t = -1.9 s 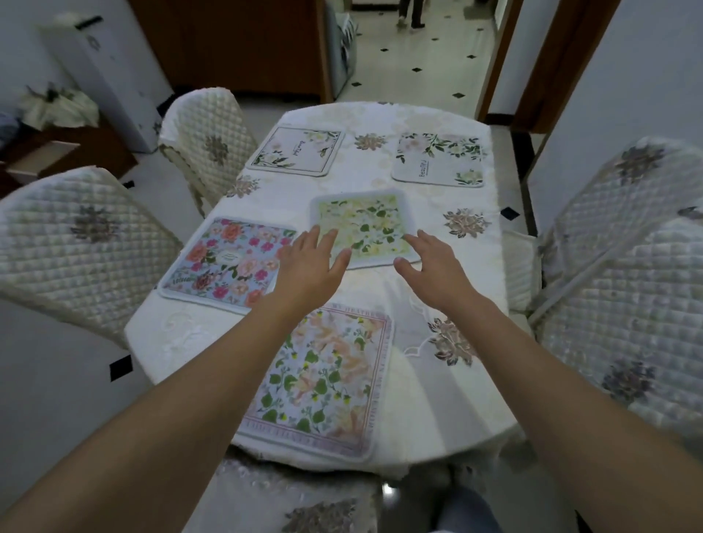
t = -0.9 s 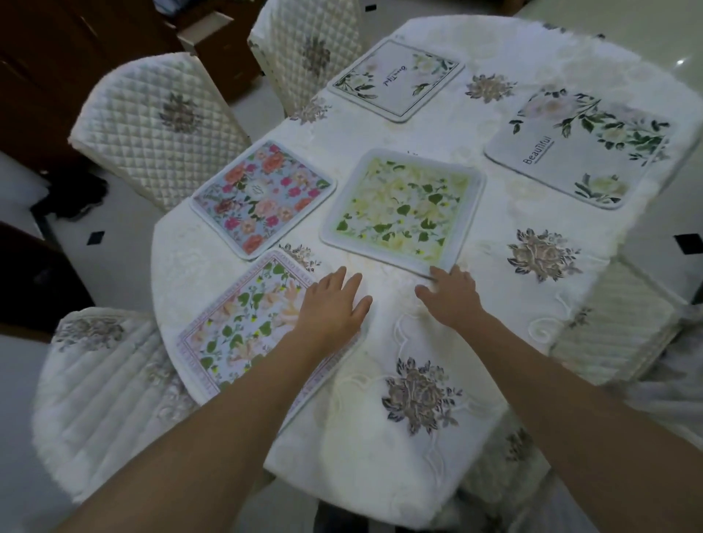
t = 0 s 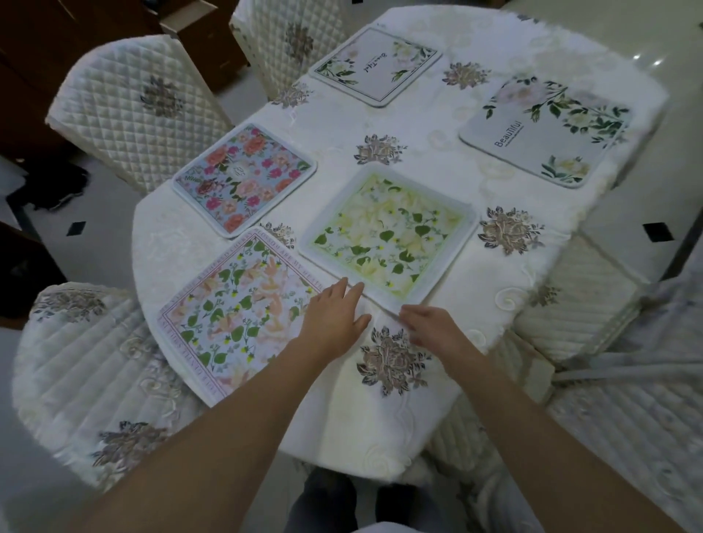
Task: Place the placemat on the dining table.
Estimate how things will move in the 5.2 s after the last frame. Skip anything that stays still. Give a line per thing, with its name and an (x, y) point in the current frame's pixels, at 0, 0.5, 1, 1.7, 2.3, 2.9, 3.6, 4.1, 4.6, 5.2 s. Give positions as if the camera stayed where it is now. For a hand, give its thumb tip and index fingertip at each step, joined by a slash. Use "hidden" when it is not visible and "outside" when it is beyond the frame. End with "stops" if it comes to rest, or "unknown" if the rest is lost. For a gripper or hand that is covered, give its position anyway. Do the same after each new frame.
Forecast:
yellow-green floral placemat: (390, 233) (396, 250) (424, 267) (423, 273) (418, 283) (412, 278) (426, 270) (425, 264) (424, 263) (428, 259)
left hand: (369, 311)/(358, 278) (376, 334)/(375, 303) (392, 324)/(392, 295) (397, 266)/(396, 248) (445, 231)/(448, 210) (423, 209)/(421, 190) (377, 267)/(374, 250) (373, 313)/(376, 294) (370, 326)/(376, 303) (355, 298)/(351, 286)
right hand: (399, 313)/(400, 308) (423, 303)/(427, 295) (467, 324)/(466, 316) (460, 269)/(471, 241) (452, 232)/(456, 208) (490, 263)/(499, 236) (453, 315)/(464, 287) (411, 338)/(418, 311) (414, 361)/(413, 334) (432, 369)/(432, 354)

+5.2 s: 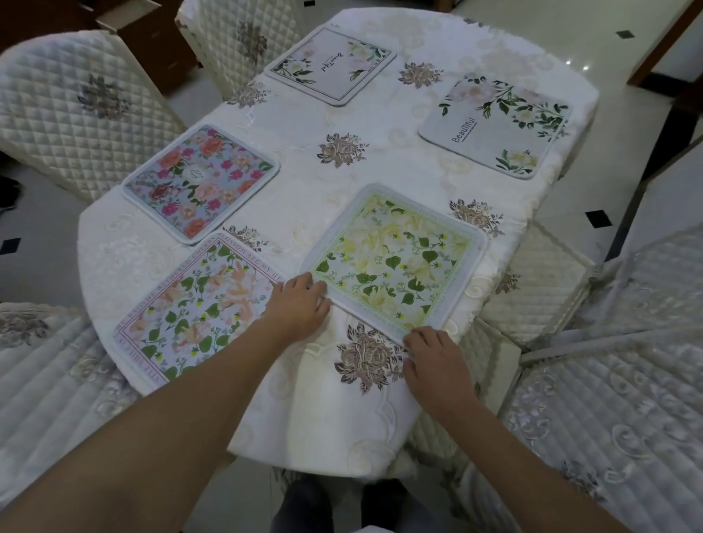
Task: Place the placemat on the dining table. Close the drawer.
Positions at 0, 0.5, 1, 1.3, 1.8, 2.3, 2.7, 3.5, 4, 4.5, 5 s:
left hand: (328, 296)/(322, 285) (233, 269)/(219, 246) (20, 317)/(4, 281) outside outside outside outside outside outside outside outside
right hand: (409, 360)/(408, 346) (291, 284)/(297, 252) (78, 311)/(104, 259) outside/(37, 265) outside outside outside outside outside outside outside

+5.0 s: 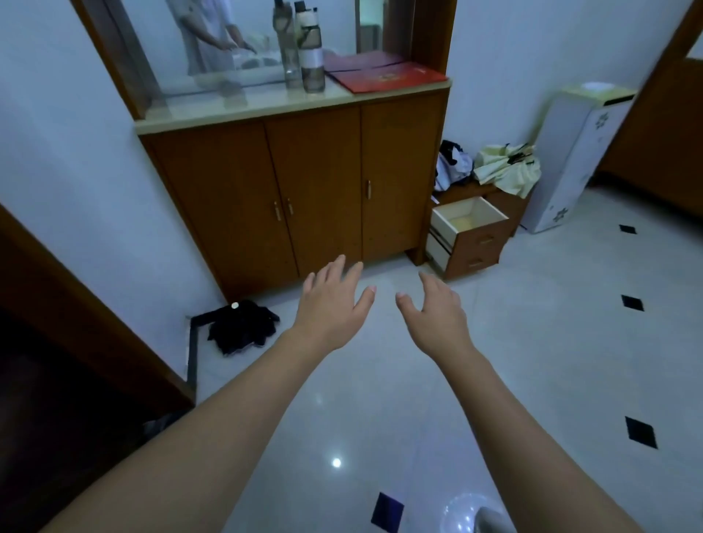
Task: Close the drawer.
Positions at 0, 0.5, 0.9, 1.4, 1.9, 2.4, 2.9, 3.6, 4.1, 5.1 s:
left hand: (371, 283)/(358, 259) (410, 219)/(399, 204) (422, 176)/(415, 167) (451, 159)/(444, 153) (461, 138)/(446, 136) (451, 136)/(438, 136) (473, 131)/(461, 130) (509, 134)/(491, 141) (503, 156)/(488, 157) (486, 198)/(474, 199)
right hand: (402, 289)/(424, 269) (435, 221)/(451, 209) (439, 180)/(457, 174) (464, 160)/(478, 157) (465, 137)/(464, 140) (458, 133)/(457, 137) (489, 129)/(491, 127) (516, 138)/(512, 137) (512, 152)/(507, 152) (499, 199)/(498, 198)

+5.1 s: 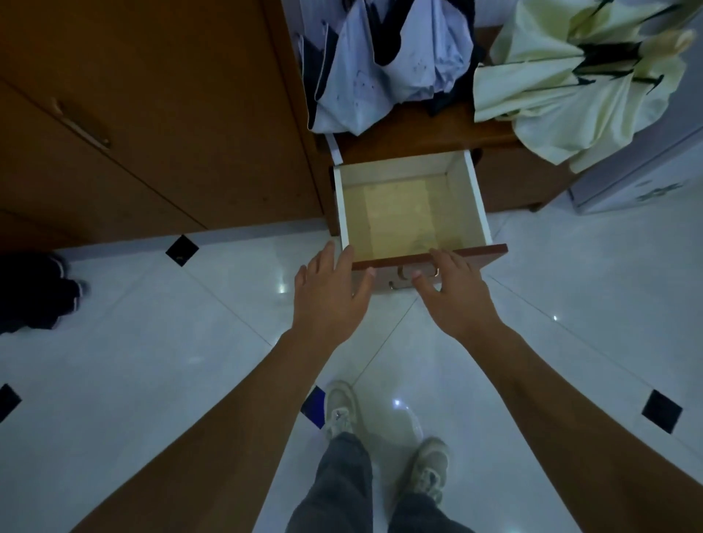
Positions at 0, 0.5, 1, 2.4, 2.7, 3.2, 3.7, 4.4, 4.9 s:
wooden drawer with metal handle: (413, 220) (413, 220) (413, 228) (407, 216) (405, 208) (400, 195) (400, 187) (399, 177) (398, 174)
left hand: (368, 267)/(350, 242) (396, 270)/(382, 244) (403, 266)/(389, 252) (376, 248)/(368, 224) (371, 246)/(362, 222) (370, 240)/(361, 216) (366, 237)/(358, 213) (359, 231)/(351, 209) (354, 229)/(346, 208)
right hand: (418, 269)/(430, 250) (422, 267)/(430, 244) (419, 260)/(423, 253) (401, 258)/(403, 250) (400, 248)/(403, 247) (397, 224)/(400, 223) (393, 203)/(396, 202) (390, 187)/(394, 183) (389, 182)/(395, 176)

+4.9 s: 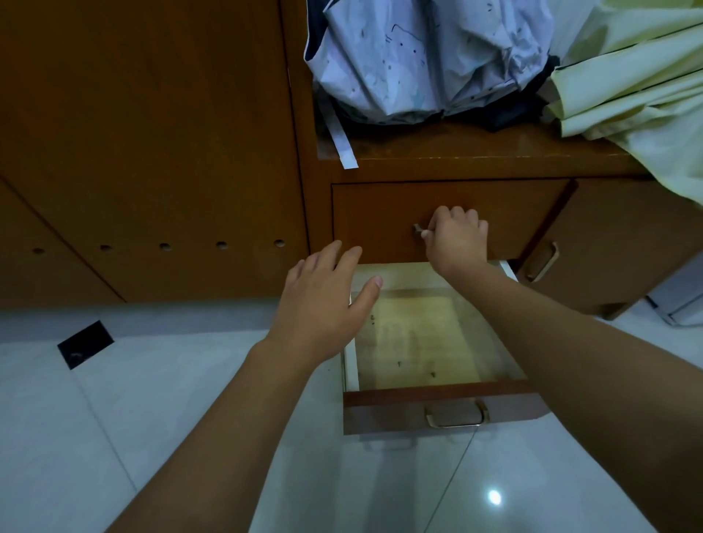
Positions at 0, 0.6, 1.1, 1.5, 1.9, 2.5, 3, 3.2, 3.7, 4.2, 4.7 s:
wooden drawer with metal handle: (437, 349) (437, 349) (437, 349) (443, 351) (435, 334) (435, 326) (436, 324) (435, 322) (433, 310) (430, 296) (427, 292)
left hand: (375, 274)/(359, 240) (396, 296)/(375, 264) (426, 321)/(403, 284) (432, 322)/(404, 288) (420, 314)/(393, 283) (415, 321)/(388, 288) (428, 336)/(403, 301) (421, 334)/(397, 300) (394, 316)/(373, 288) (380, 304)/(359, 280) (371, 302)/(353, 277)
right hand: (427, 225)/(436, 220) (430, 316)/(434, 298) (443, 400)/(459, 374) (446, 392)/(463, 381) (436, 362)/(454, 354) (436, 362)/(444, 352) (435, 389)/(434, 376) (436, 389)/(437, 382) (419, 353)/(423, 338) (410, 334)/(414, 311) (404, 326)/(414, 301)

